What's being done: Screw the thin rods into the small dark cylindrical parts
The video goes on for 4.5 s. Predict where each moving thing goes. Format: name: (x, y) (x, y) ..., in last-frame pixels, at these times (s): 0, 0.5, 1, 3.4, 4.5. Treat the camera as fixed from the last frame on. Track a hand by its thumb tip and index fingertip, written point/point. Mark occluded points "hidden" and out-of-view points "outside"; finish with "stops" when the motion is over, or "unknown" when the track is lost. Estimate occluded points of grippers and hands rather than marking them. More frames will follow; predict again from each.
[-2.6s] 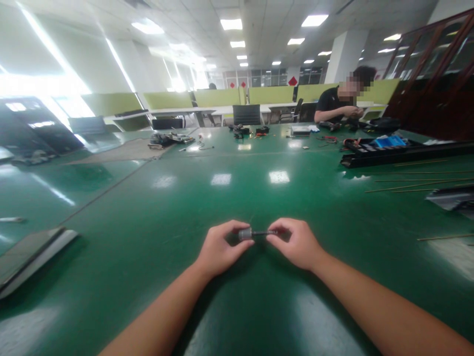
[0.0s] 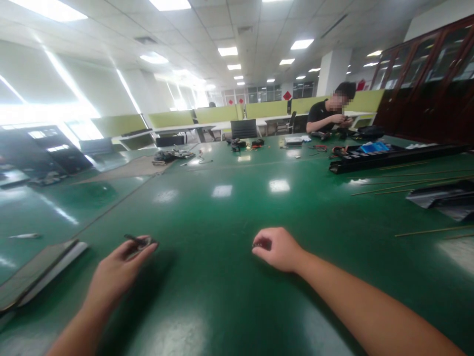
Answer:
small grey cylindrical part with thin rod: (141, 243) (115, 265) (60, 312) hidden (247, 236)
right hand: (255, 250)/(254, 248) (252, 254)/(251, 252) (243, 269)/(243, 265) (236, 299)/(244, 289) (262, 244)/(258, 231)

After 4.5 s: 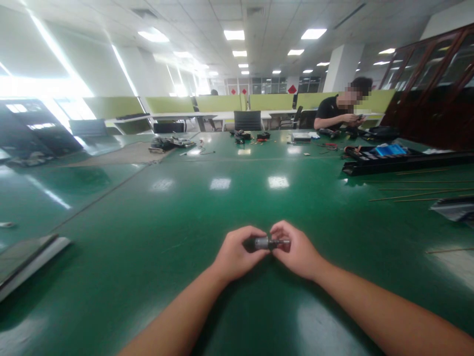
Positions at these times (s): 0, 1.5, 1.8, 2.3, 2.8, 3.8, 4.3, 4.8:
right hand: (275, 251)/(272, 235) (272, 249)/(271, 246) stops

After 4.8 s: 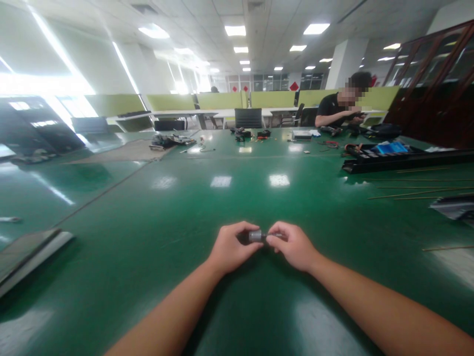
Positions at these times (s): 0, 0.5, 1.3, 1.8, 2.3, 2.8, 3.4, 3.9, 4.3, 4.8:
small grey cylindrical part with thin rod: (256, 236) (256, 235) (254, 232) (253, 231) (252, 231) (251, 229) (250, 230) (239, 216) (208, 220) hidden
left hand: (261, 244)/(260, 231) (260, 242)/(259, 230) (258, 239)/(256, 228) (257, 238)/(255, 226) (256, 238)/(254, 226) (255, 237)/(253, 225) (254, 236)/(253, 225) (246, 222)/(240, 212) (220, 226)/(214, 216) unknown
right hand: (269, 238)/(269, 240) (270, 237)/(270, 238) (270, 234)/(271, 234) (272, 233)/(272, 234) (272, 233)/(273, 234) (272, 232)/(274, 233) (273, 232)/(274, 232) (275, 229)/(275, 230) (280, 226)/(280, 227) (273, 239)/(271, 236)

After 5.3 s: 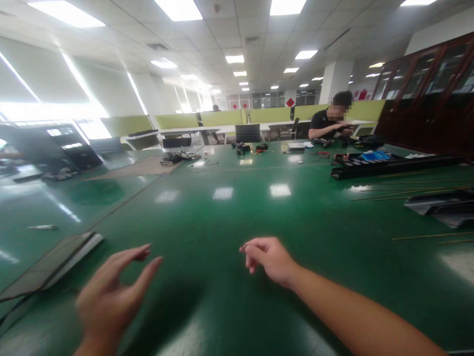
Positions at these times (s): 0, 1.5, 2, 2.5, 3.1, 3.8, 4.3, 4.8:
small grey cylindrical part with thin rod: hidden (98, 291) hidden hidden (254, 234) (255, 242) stops
right hand: (244, 248)/(242, 256) (252, 249)/(247, 266) (252, 250)/(246, 267) (262, 234)/(256, 245) (271, 240)/(265, 227) (266, 248)/(260, 239) (265, 248)/(261, 244) (265, 246)/(261, 245)

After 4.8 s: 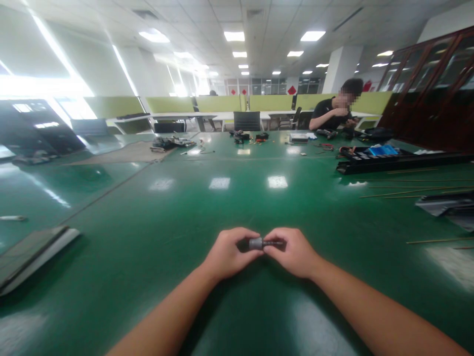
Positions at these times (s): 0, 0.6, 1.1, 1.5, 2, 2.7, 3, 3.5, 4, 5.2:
small grey cylindrical part with thin rod: (257, 243) (256, 243) (255, 243) (255, 243) (255, 244) (254, 242) (253, 242) (251, 241) (250, 239) (247, 236)
left hand: (261, 252)/(260, 239) (260, 252)/(259, 239) (259, 251)/(258, 239) (259, 252)/(258, 239) (259, 252)/(258, 239) (257, 251)/(256, 238) (256, 250)/(255, 237) (256, 249)/(254, 236) (254, 247)/(253, 235) (250, 244)/(250, 232)
right hand: (267, 248)/(263, 246) (267, 249)/(263, 247) (268, 248)/(264, 246) (267, 249)/(265, 246) (267, 249)/(266, 247) (268, 248)/(268, 245) (268, 247)/(267, 244) (268, 246)/(268, 243) (269, 245)/(268, 242) (271, 242)/(270, 239)

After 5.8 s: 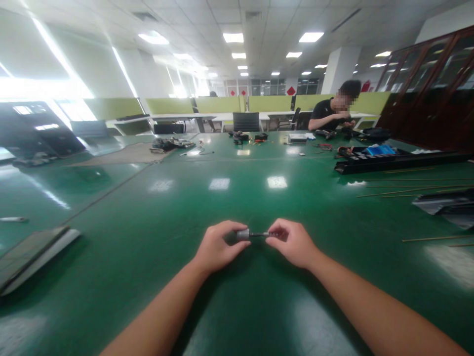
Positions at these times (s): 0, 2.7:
small grey cylindrical part with thin rod: (245, 235) (75, 284)

